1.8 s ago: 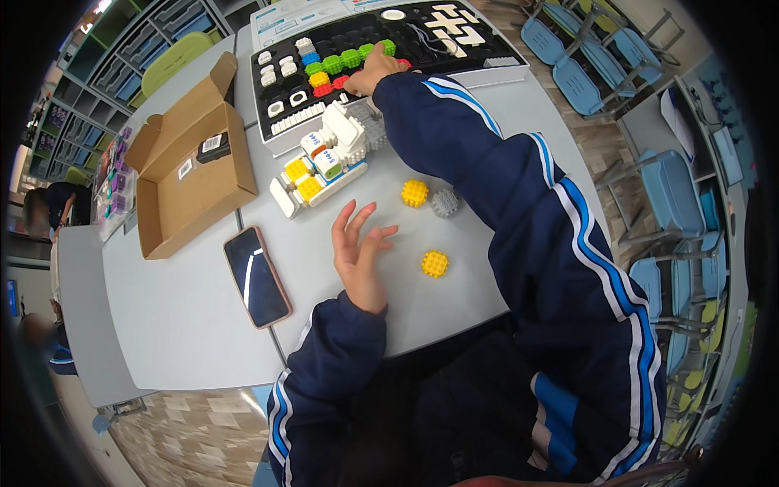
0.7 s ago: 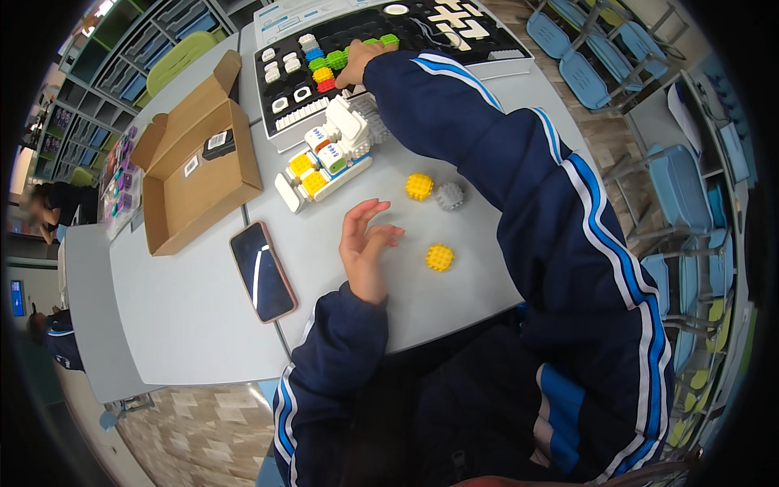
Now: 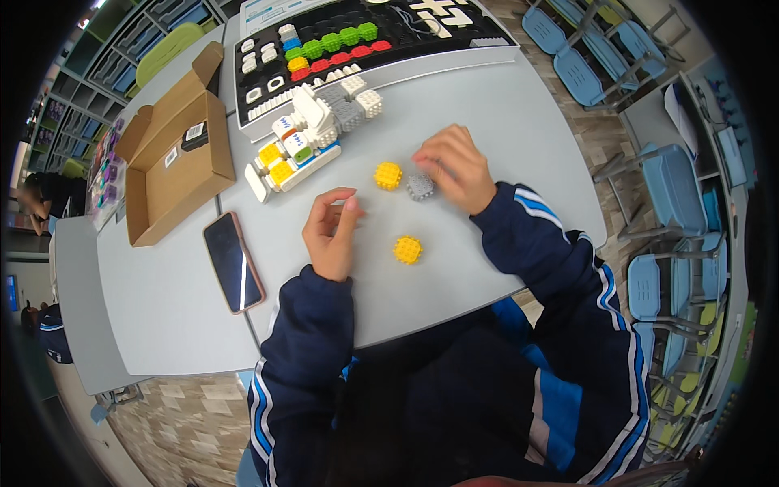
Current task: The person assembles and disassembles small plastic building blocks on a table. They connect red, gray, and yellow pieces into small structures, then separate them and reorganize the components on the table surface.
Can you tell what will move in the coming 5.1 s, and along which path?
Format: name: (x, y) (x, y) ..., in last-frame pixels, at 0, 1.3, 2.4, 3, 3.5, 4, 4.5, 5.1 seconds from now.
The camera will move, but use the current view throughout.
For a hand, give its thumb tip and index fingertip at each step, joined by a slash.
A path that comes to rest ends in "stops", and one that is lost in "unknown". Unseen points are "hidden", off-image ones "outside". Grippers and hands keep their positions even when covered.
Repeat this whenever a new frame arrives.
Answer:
yellow studded block: (388, 175) (388, 189) (328, 50) (323, 54) (323, 55) (317, 58) stops
yellow studded block: (408, 250) (408, 250) (408, 250) (408, 250) (408, 250) (408, 250) (404, 205) (342, 38)
left hand: (357, 205)/(351, 194) (394, 203)/(380, 165) (401, 198)/(382, 163) (400, 199)/(385, 164) (402, 198)/(388, 166) (362, 179)/(346, 156) (349, 179)/(333, 155) (360, 179)/(347, 156)
right hand: (421, 171)/(420, 159) (397, 205)/(397, 175) (315, 47)/(336, 31) (310, 53)/(328, 35) (312, 53)/(335, 38) (378, 192)/(372, 168) (420, 222)/(386, 207) (341, 45)/(337, 28)

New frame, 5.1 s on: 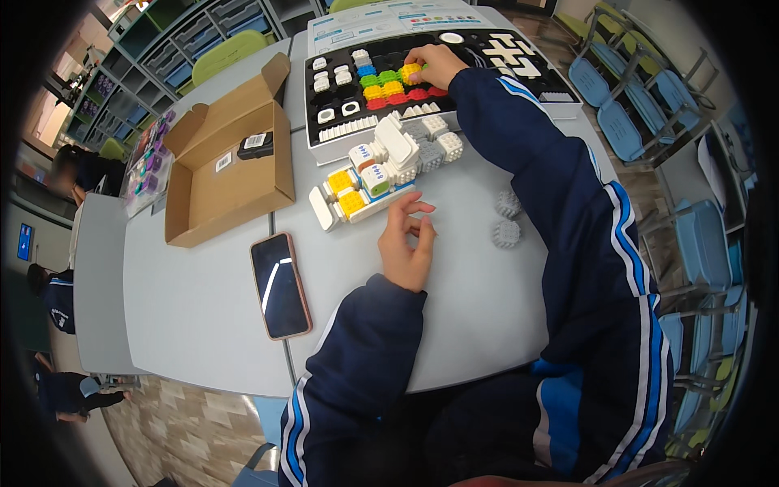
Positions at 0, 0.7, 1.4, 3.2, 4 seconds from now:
left hand: (426, 222)/(417, 196) (434, 220)/(429, 195) (438, 220)/(437, 197) (434, 229)/(435, 211) (435, 229)/(438, 214)

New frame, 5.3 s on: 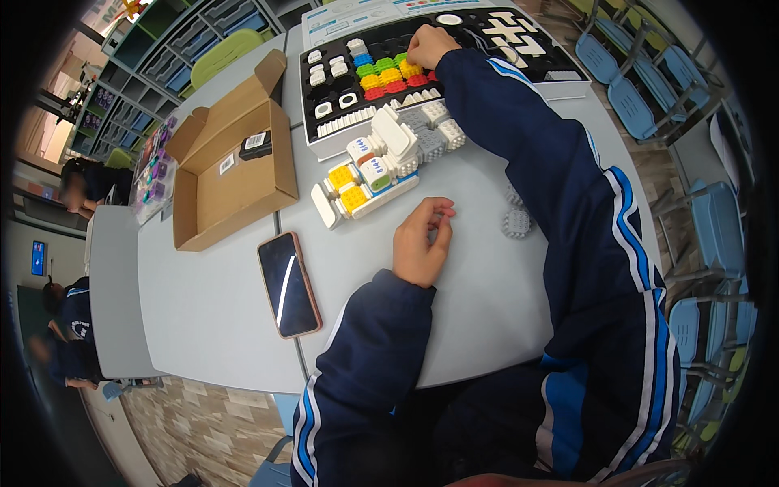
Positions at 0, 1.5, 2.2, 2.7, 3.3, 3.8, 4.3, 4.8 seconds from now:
white and yellow block vehicle: (366, 170) (366, 170) (359, 189) (359, 188) (343, 187) stops
gray and white block cluster: (435, 131) (435, 131) (424, 174) (418, 184) (439, 221) (499, 182) (503, 278) (483, 286)
left hand: (445, 221)/(448, 205) (434, 209)/(435, 195) (413, 202)/(372, 164) (409, 199)/(374, 157) (392, 194)/(361, 158) (408, 198)/(347, 159) (485, 279)/(473, 223) (475, 283)/(452, 225)
right hand: (411, 58)/(414, 52) (422, 95)/(423, 83) (440, 188)/(424, 137) (423, 188)/(410, 140) (453, 207)/(419, 177) (480, 198)/(457, 132) (490, 278)/(484, 227) (488, 272)/(499, 268)

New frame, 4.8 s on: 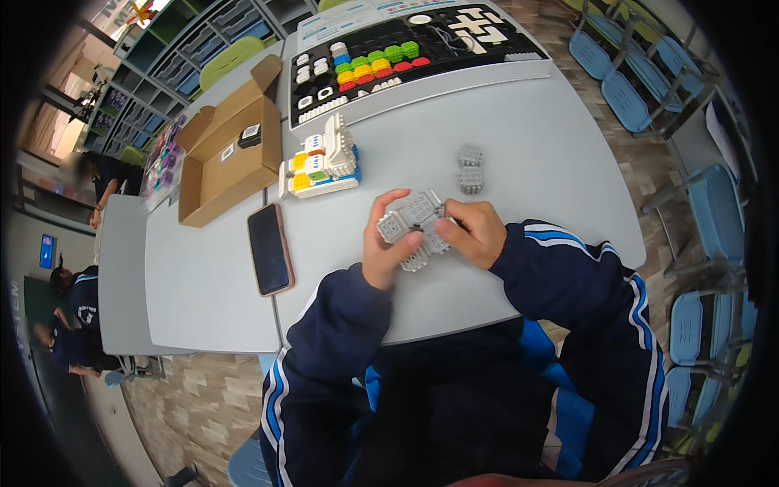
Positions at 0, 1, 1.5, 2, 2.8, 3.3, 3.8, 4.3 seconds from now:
gray and white block cluster: (414, 226) (413, 221) (436, 239) (437, 237) (430, 237) (400, 219) (404, 220) (405, 223)
gray studded block: (471, 179) (471, 179) (471, 179) (471, 179) (471, 179) (471, 179) (494, 162) (501, 161)
small flat gray connector plate: hidden (468, 206) hidden hidden hidden (446, 199) (444, 193) (468, 193)
left hand: (423, 238)/(405, 190) (422, 240)/(414, 185) (450, 235)/(436, 207) (444, 228)/(433, 214) (439, 238)/(429, 211) (389, 207)/(396, 190) (400, 222)/(379, 187) (379, 207)/(381, 191)
right hand: (436, 228)/(452, 230) (470, 184)/(459, 216) (443, 194)/(446, 207) (443, 193)/(456, 213) (445, 190)/(448, 210) (434, 204)/(441, 201) (442, 201)/(439, 182) (413, 203)/(412, 187)

